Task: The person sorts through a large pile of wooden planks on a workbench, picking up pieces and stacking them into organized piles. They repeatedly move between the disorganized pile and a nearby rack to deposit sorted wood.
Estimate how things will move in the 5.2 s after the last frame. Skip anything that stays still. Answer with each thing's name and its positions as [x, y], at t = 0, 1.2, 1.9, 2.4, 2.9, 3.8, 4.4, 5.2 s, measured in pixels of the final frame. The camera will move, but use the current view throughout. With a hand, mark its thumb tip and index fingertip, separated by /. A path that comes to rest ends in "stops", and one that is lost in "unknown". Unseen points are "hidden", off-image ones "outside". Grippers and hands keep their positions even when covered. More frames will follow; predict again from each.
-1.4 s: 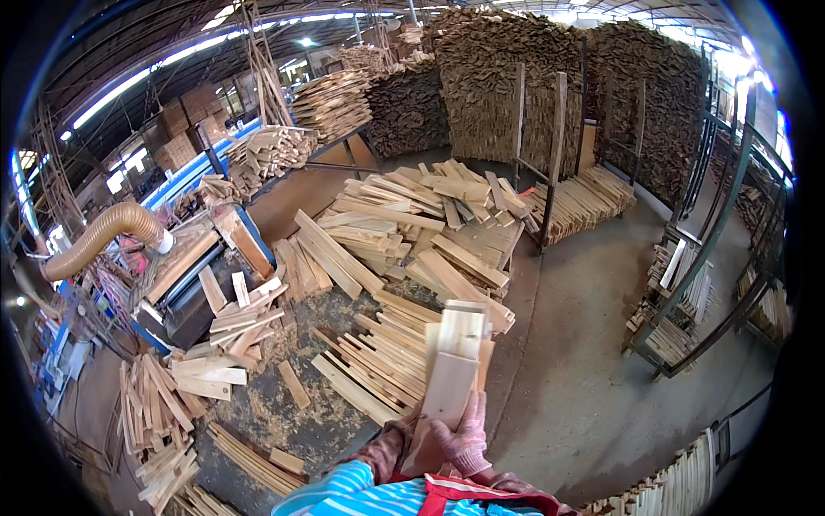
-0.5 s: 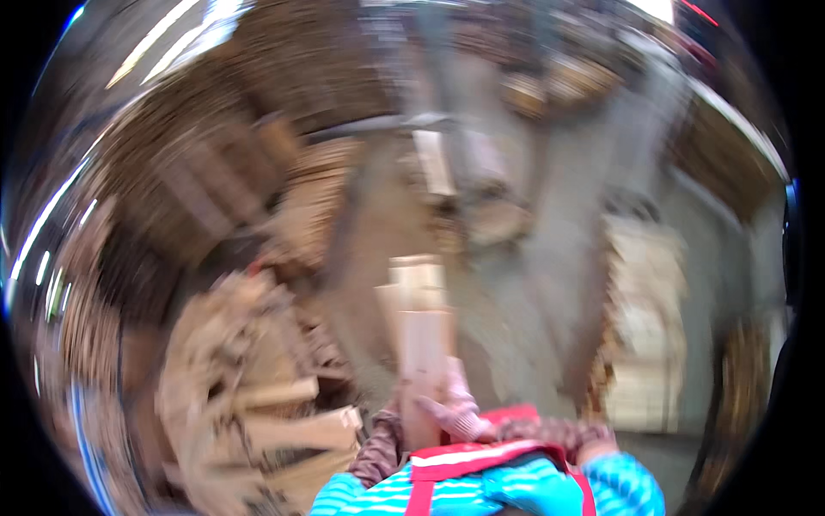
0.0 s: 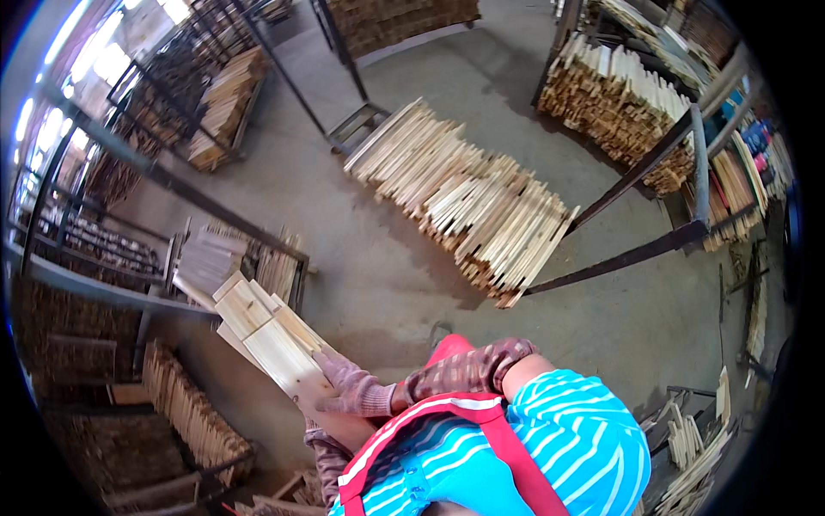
bundle of pale planks: [284, 355] [412, 155] [441, 174] [446, 183] hidden hidden hidden hidden
right hand: [320, 406]/[319, 349] [405, 163]/[420, 172] [430, 198]/[424, 200] [428, 225]/[428, 230] [428, 303]/[430, 310] unknown

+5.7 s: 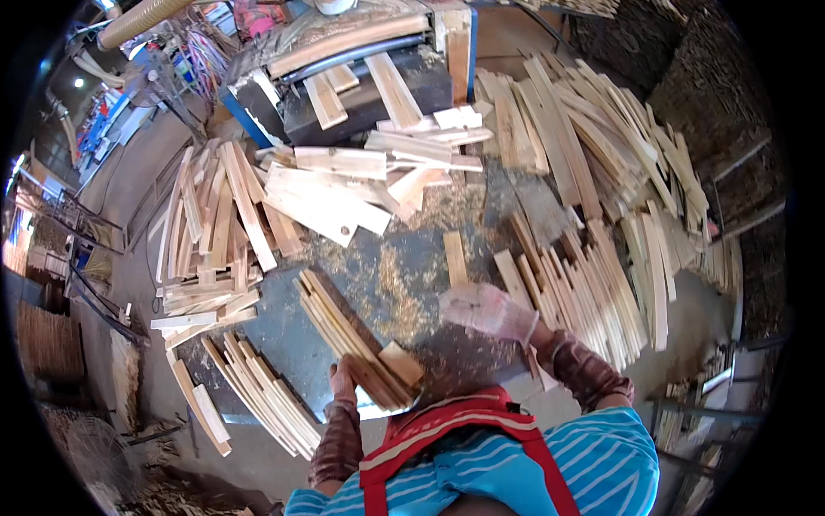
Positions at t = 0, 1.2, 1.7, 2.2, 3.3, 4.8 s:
long pale plank with reddish stripe: [393, 90] [416, 113] [428, 129] [459, 200] [464, 186] [530, 273]
short wide wood block: [325, 101] [325, 101] [325, 101] [325, 101] [381, 131] [430, 272]
pale flat board: hidden [324, 105] [359, 107] [343, 154] hidden hidden
broad cream plank: hidden hidden hidden [435, 154] hidden [400, 142]
pair of tan planks: hidden hidden hidden hidden [340, 83] [329, 109]
left hand: [344, 359]/[346, 360] [327, 122]/[331, 122] [373, 153]/[368, 148] [386, 182]/[382, 166] [373, 137]/[370, 139] [320, 151]/[301, 157]
right hand: [452, 320]/[443, 307] [438, 168]/[431, 165] [447, 200]/[437, 196] [449, 243]/[453, 228] [459, 245]/[460, 217] [432, 185]/[437, 149]

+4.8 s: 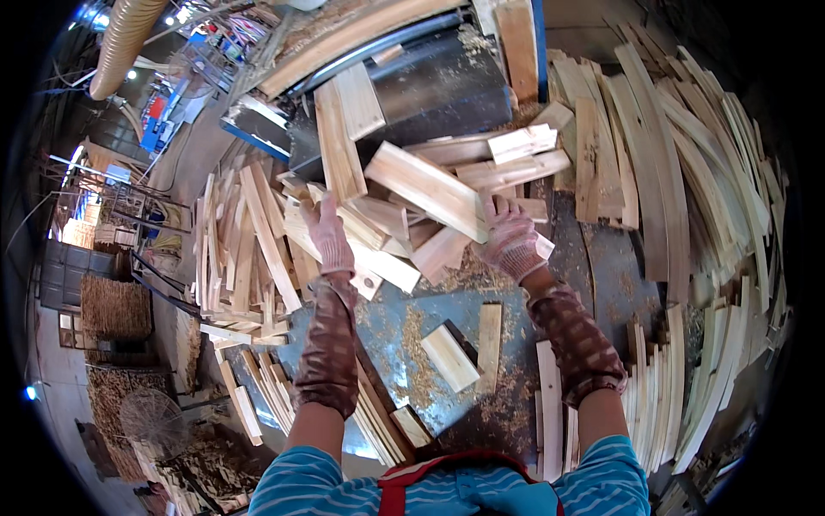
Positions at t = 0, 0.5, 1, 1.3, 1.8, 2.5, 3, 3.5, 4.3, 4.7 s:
short wide wood block: [450, 357] [450, 357] [450, 357] [450, 357] [450, 357] [453, 342] [477, 324] [498, 321] [451, 405] [428, 391]
broad cream plank: [428, 191] [432, 205] [472, 247] [438, 313] [414, 379] [350, 436] [401, 396] [447, 381] [448, 392] [448, 392]
pair of tan planks: [340, 135] [334, 139] [334, 167] [348, 286] [365, 369] [331, 408] [383, 375] [414, 365] [418, 382] [418, 382]
short brown slat: [489, 348] [489, 348] [489, 348] [489, 348] [489, 348] [489, 348] [489, 348] [489, 348] [489, 348] [510, 344]
left hand: [326, 201]/[312, 200] [317, 182]/[330, 174] [343, 215]/[349, 204] [383, 361]/[378, 342] [415, 429]/[398, 398] [351, 436]/[347, 416] [411, 400]/[380, 379] [457, 395]/[407, 385] [456, 396]/[403, 389] [458, 397]/[404, 381]
right hand: [474, 245]/[487, 191] [474, 245]/[488, 215] [487, 274]/[508, 250] [456, 341]/[446, 318] [419, 407]/[417, 367] [426, 373]/[440, 343] [473, 361]/[493, 332] [498, 359]/[517, 325] [454, 413]/[462, 398] [501, 378]/[509, 363]

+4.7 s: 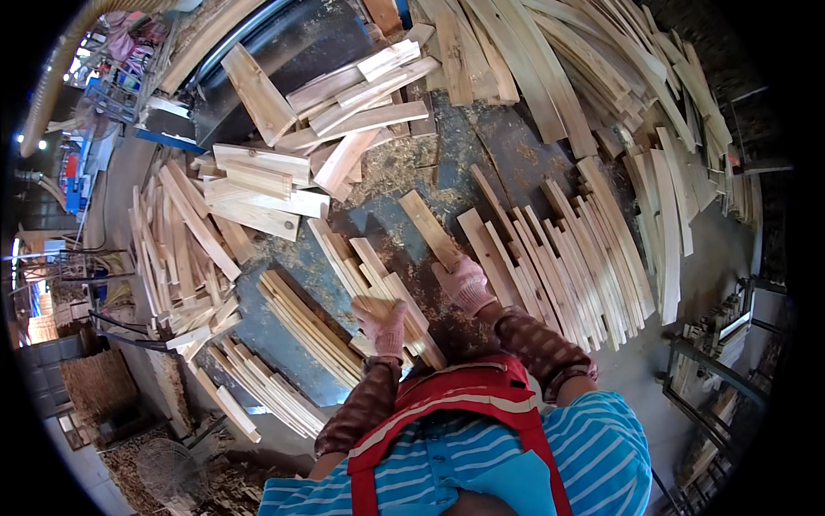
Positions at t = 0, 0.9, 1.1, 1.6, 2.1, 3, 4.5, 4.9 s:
short brown slat: [429, 230] [426, 221] [441, 241] [446, 259] [461, 281] [492, 272] hidden hidden
knotty orange-brown plank: [259, 94] [259, 90] [278, 112] [286, 224] [338, 308] [337, 311] [305, 298] [305, 298]
short pale wood pieces: hidden hidden hidden [266, 158] [266, 158] [266, 158] [246, 175] [363, 165]
left hand: [403, 304]/[349, 305] [267, 126]/[279, 121] [297, 150]/[303, 146] [314, 293]/[313, 280] [369, 360]/[370, 350] [385, 346]/[398, 354] [286, 164]/[275, 171] [377, 227]/[359, 199]
right hand: [434, 268]/[438, 253] [449, 241]/[440, 233] [456, 252]/[454, 244] [457, 262]/[453, 260] [469, 314]/[483, 279] [509, 300]/[515, 289] [386, 213]/[397, 206] [371, 202]/[377, 185]

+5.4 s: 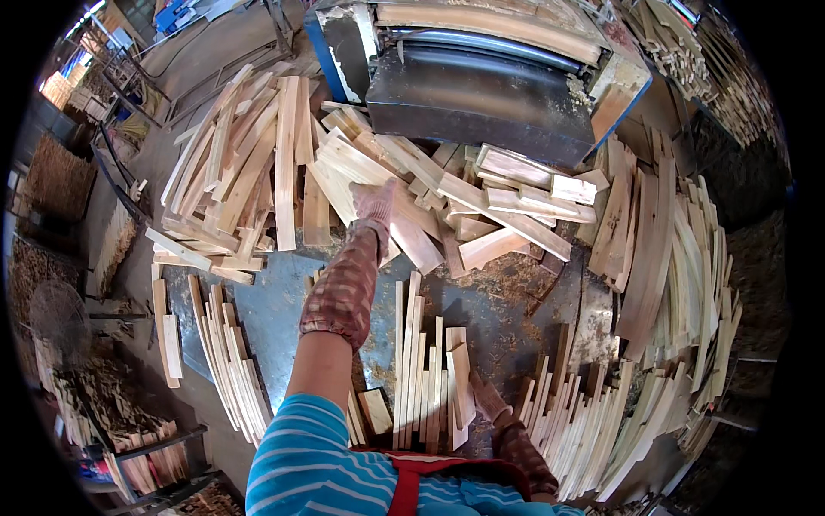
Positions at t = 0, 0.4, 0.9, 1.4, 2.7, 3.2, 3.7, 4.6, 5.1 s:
long pinkish plank: [374, 181] [380, 190] [340, 206] [541, 363] hidden hidden hidden hidden hidden
wide pinkish board: [400, 230] [407, 228] [349, 256] [447, 313] [445, 368] [460, 369] [457, 389] hidden hidden
whitish board with dark knot: [338, 196] [338, 196] [338, 196] [338, 196] [338, 196] [338, 196] [341, 206] [384, 318] [497, 377]
long salmon-coloured plank: hidden hidden hidden hidden hidden [369, 196] [353, 193] [371, 236] [460, 375]
left hand: [393, 183]/[357, 186] [361, 183]/[357, 181] [303, 183]/[299, 164] [432, 262]/[437, 252] [371, 348]/[352, 342] [420, 378]/[410, 373] [371, 247]/[361, 244] [397, 370]/[394, 341] [426, 420]/[435, 385]
right hand: [471, 376]/[467, 378] [467, 378]/[464, 373] [450, 329]/[482, 287] [494, 391]/[492, 353] [630, 427]/[649, 417] [476, 376]/[485, 369] [451, 395]/[461, 390] [379, 358]/[412, 307] [474, 389]/[494, 362]

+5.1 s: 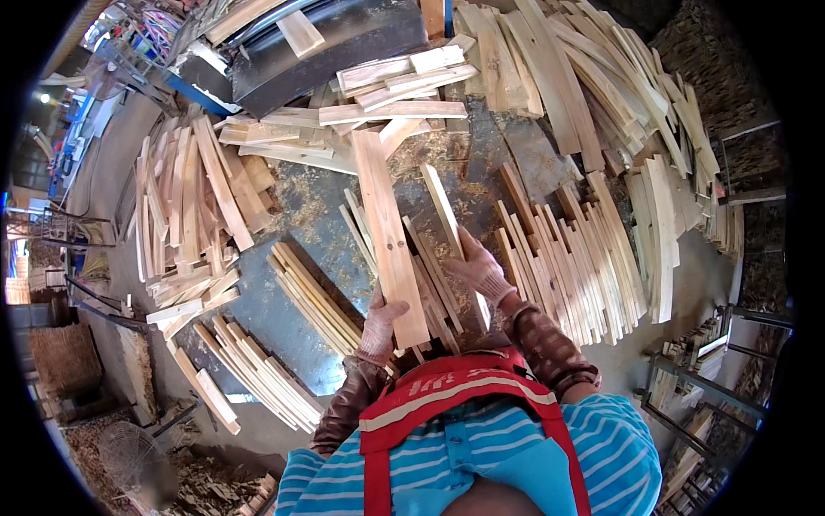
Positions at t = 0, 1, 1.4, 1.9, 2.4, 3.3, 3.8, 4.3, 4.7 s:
whitish board with dark knot: [454, 239] [445, 278] [445, 278] [445, 278] hidden hidden hidden hidden hidden
long salmon-coloured plank: [391, 239] [590, 210] [661, 214] [662, 235] [662, 235] hidden hidden hidden hidden
smooth light plank: [300, 34] [300, 34] [300, 34] [309, 74] [420, 177] [447, 271] stops
yellowish flat plank: hidden hidden hidden hidden hidden [280, 68] [348, 119] [460, 266] [439, 264]
small tan wood block: [385, 334] [385, 334] [385, 334] [385, 334] [385, 334] [380, 309] [376, 294] [324, 320] [332, 341]
left hand: [406, 306]/[403, 275] [465, 267]/[431, 237] [295, 147]/[301, 152] [332, 107]/[338, 108] [330, 273]/[310, 267] [376, 308]/[363, 292] [393, 298]/[371, 282] [321, 312]/[301, 297] [331, 328]/[318, 324]
right hand: [445, 263]/[455, 233] [573, 244]/[582, 229] [659, 263]/[664, 251] [554, 177]/[557, 150] [446, 247]/[459, 204] [302, 106]/[318, 64] [387, 171]/[396, 125] [482, 309]/[482, 287] [431, 298]/[426, 276]

